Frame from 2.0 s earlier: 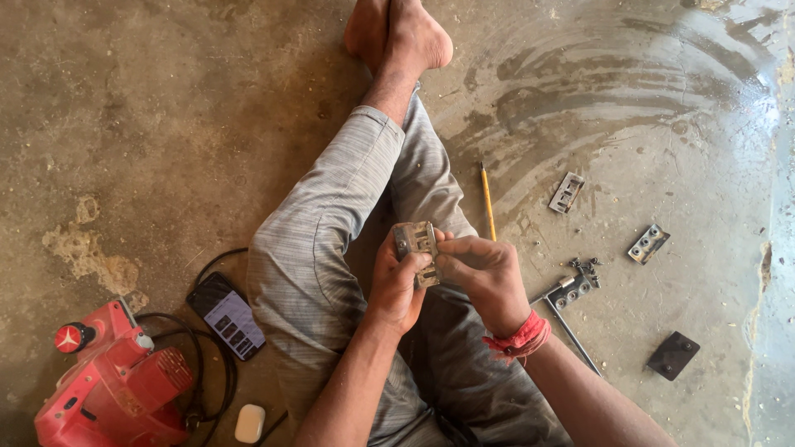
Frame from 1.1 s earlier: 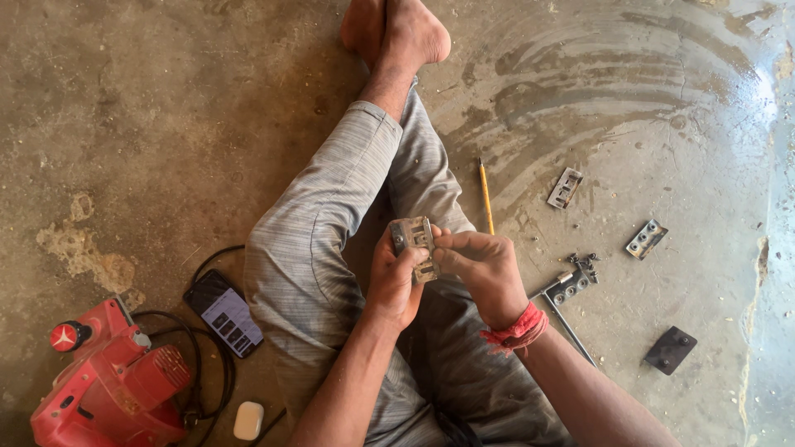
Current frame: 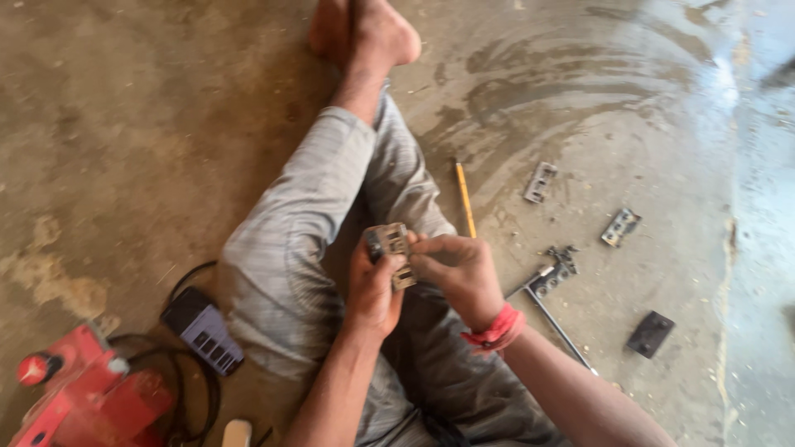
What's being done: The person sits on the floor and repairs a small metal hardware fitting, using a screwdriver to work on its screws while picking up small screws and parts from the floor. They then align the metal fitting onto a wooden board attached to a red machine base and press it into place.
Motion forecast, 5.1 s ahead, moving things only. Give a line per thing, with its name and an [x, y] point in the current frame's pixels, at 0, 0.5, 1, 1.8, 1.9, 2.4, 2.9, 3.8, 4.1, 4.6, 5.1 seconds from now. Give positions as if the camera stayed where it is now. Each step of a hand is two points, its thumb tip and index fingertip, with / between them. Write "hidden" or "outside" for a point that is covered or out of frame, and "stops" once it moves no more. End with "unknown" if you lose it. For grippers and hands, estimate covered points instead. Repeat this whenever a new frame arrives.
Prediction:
slotted metal planer blade: [396, 255] [390, 251] [394, 251] [397, 243] [398, 243] [397, 243] [398, 243] [384, 248] [370, 245] [361, 241] [363, 242]
dark rectangular blade-setting block: [375, 247] [367, 244] [371, 247] [382, 248] [383, 247] [382, 249] [382, 249] [363, 248] [349, 246] [342, 241] [344, 242]
yellow screwdriver with green handle: [471, 223] [471, 223] [471, 223] [471, 223] [471, 223] [471, 223] [471, 223] [471, 223] [463, 218] [430, 323] [443, 339]
left hand: [403, 257]/[399, 235] [397, 255]/[391, 232] [401, 255]/[393, 233] [406, 264]/[397, 235] [406, 261]/[397, 235] [406, 257]/[398, 235] [404, 260]/[396, 233] [391, 253]/[380, 232] [381, 249]/[369, 230] [371, 247]/[358, 224] [371, 247]/[358, 224]
right hand: [413, 259]/[412, 252] [525, 227]/[523, 220] [497, 223]/[498, 221] [411, 253]/[408, 238] [411, 252]/[409, 240] [409, 251]/[408, 240] [408, 249]/[410, 240] [465, 233]/[488, 235] [481, 240]/[487, 240] [543, 317]/[537, 284] [540, 315]/[534, 287]

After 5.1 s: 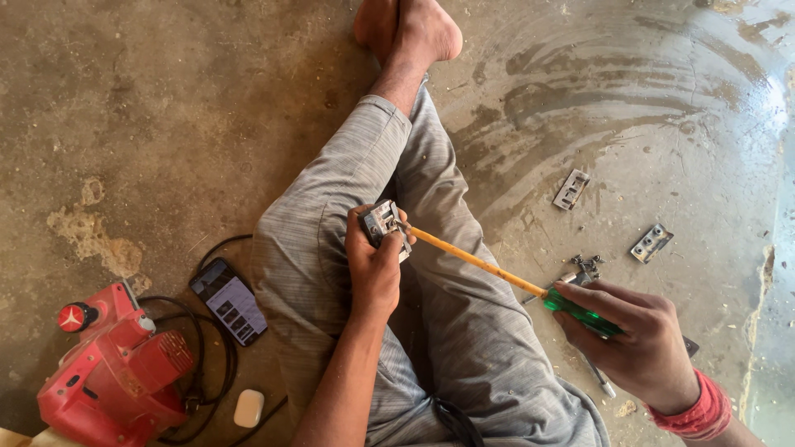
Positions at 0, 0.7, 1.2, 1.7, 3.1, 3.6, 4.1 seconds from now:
slotted metal planer blade: [390, 228] [386, 227] [388, 228] [390, 230] [433, 245] stops
dark rectangular blade-setting block: [371, 226] [373, 229] [374, 231] [378, 233] [421, 245] stops
yellow screwdriver with green handle: [511, 278] hidden [602, 346] [596, 360] [567, 316] [551, 302] [549, 304]
left hand: [397, 234]/[387, 211] [397, 235]/[386, 218] [397, 238]/[388, 222] [400, 239]/[390, 223] [437, 257]/[434, 239] stops
right hand: [560, 316]/[557, 287] [574, 294]/[582, 277] [567, 283]/[582, 271] [561, 311]/[578, 283] [598, 344]/[568, 306] [582, 339]/[556, 301] [579, 343]/[554, 310]

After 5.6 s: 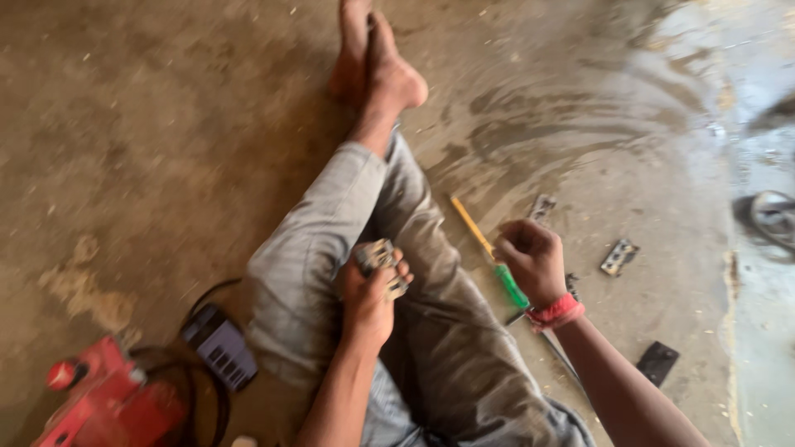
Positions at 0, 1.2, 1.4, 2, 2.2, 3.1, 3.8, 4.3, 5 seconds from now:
slotted metal planer blade: [386, 267] [368, 262] [369, 264] [369, 265] [367, 265] [333, 257] stops
dark rectangular blade-setting block: [366, 260] [350, 258] [351, 260] [352, 261] [350, 260] [312, 259] [317, 263] stops
yellow screwdriver with green handle: [489, 251] [489, 251] [489, 251] [489, 251] [489, 251] [478, 279] [461, 308] [461, 307] [444, 298]
left hand: [394, 269]/[384, 251] [368, 265]/[369, 249] [369, 267]/[368, 250] [371, 270]/[368, 252] [371, 270]/[368, 251] [342, 263]/[328, 242] [344, 266]/[331, 246] [345, 265]/[332, 245] [343, 262]/[330, 252]
right hand: [500, 243]/[498, 237] [387, 278]/[380, 267] [385, 281]/[380, 269] [386, 285]/[389, 269] [390, 279]/[391, 267] [536, 307]/[522, 284] [520, 337]/[504, 311] [520, 336]/[505, 312] [503, 323]/[505, 312]

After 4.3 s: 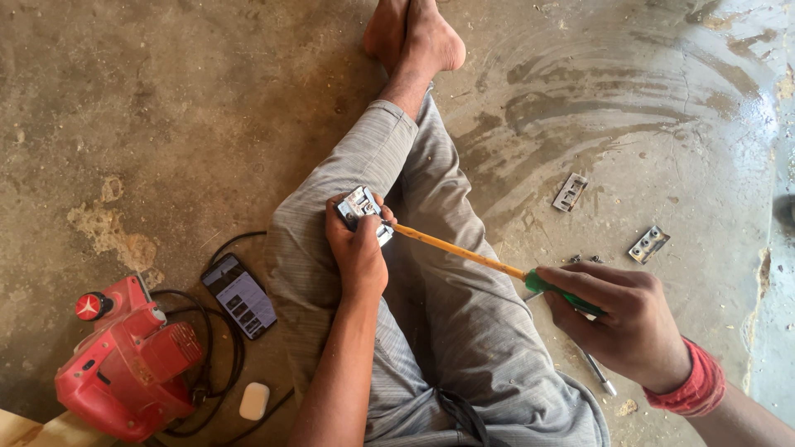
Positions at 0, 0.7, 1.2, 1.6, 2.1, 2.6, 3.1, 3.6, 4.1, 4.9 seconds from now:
slotted metal planer blade: [368, 214] [363, 209] [362, 209] [357, 213] [357, 214] [364, 212] [365, 214] [363, 217] [360, 223] [418, 241]
dark rectangular blade-setting block: [347, 214] [348, 214] [348, 212] [343, 216] [344, 217] [351, 215] [352, 219] [349, 220] [346, 227] [399, 230]
yellow screwdriver with green handle: [496, 264] [484, 251] [478, 255] [476, 257] [473, 262] [472, 262] [476, 267] [470, 273] [463, 285] [623, 256]
left hand: [373, 218]/[362, 197] [372, 216]/[361, 204] [373, 212]/[358, 203] [366, 221]/[353, 207] [366, 220]/[354, 204] [374, 220]/[362, 207] [375, 221]/[364, 209] [374, 225]/[363, 211] [369, 230]/[359, 219] [422, 246]/[423, 221]
right hand: [554, 299]/[541, 273] [541, 281]/[544, 270] [524, 288]/[536, 275] [521, 284]/[530, 268] [517, 293]/[523, 271] [525, 288]/[524, 271] [525, 293]/[530, 281] [514, 306]/[496, 280] [511, 313]/[488, 296] [617, 291]/[627, 288]

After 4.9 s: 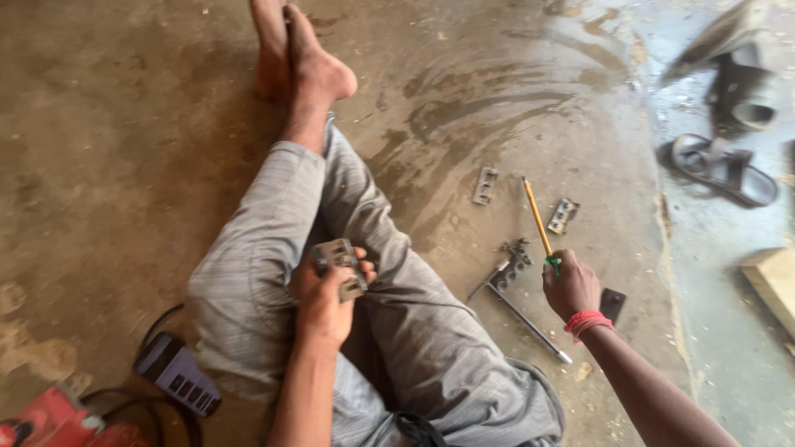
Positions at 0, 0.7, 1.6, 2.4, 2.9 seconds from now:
slotted metal planer blade: [345, 268] [393, 277] [485, 221] [476, 222] [476, 222]
dark rectangular blade-setting block: [323, 262] [370, 277] [338, 279] stops
yellow screwdriver with green handle: [542, 230] [507, 209] stops
left hand: [349, 272]/[345, 248] [390, 275]/[379, 257] [337, 246]/[337, 246] [340, 238]/[338, 239] [340, 236]/[343, 237]
right hand: [547, 263]/[555, 257] [397, 314]/[390, 246] [507, 202]/[482, 214] [476, 177]/[496, 164] [474, 167]/[495, 166]

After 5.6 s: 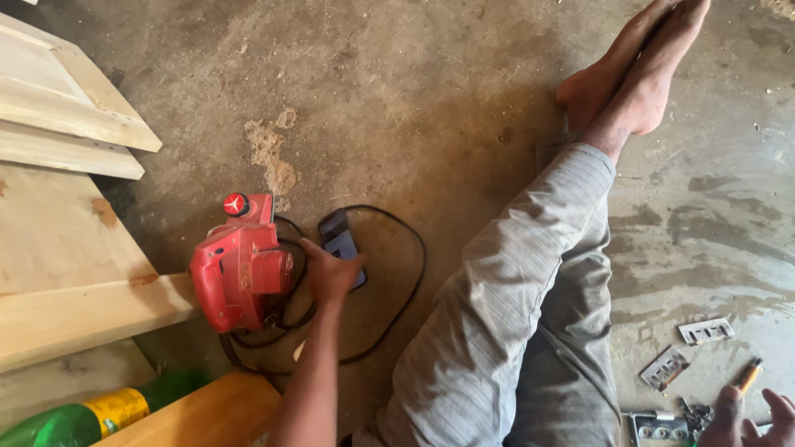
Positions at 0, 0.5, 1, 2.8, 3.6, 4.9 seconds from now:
black smartphone: [343, 248] [300, 154] [299, 169] stops
red electric planer: [238, 267] [238, 267] [238, 267] [245, 262] [474, 348] [541, 389]
left hand: [364, 257]/[297, 240] [328, 160]/[259, 143] [349, 202]/[319, 175] [231, 252]/[204, 252] [435, 326]/[440, 317] [580, 402]/[560, 333]

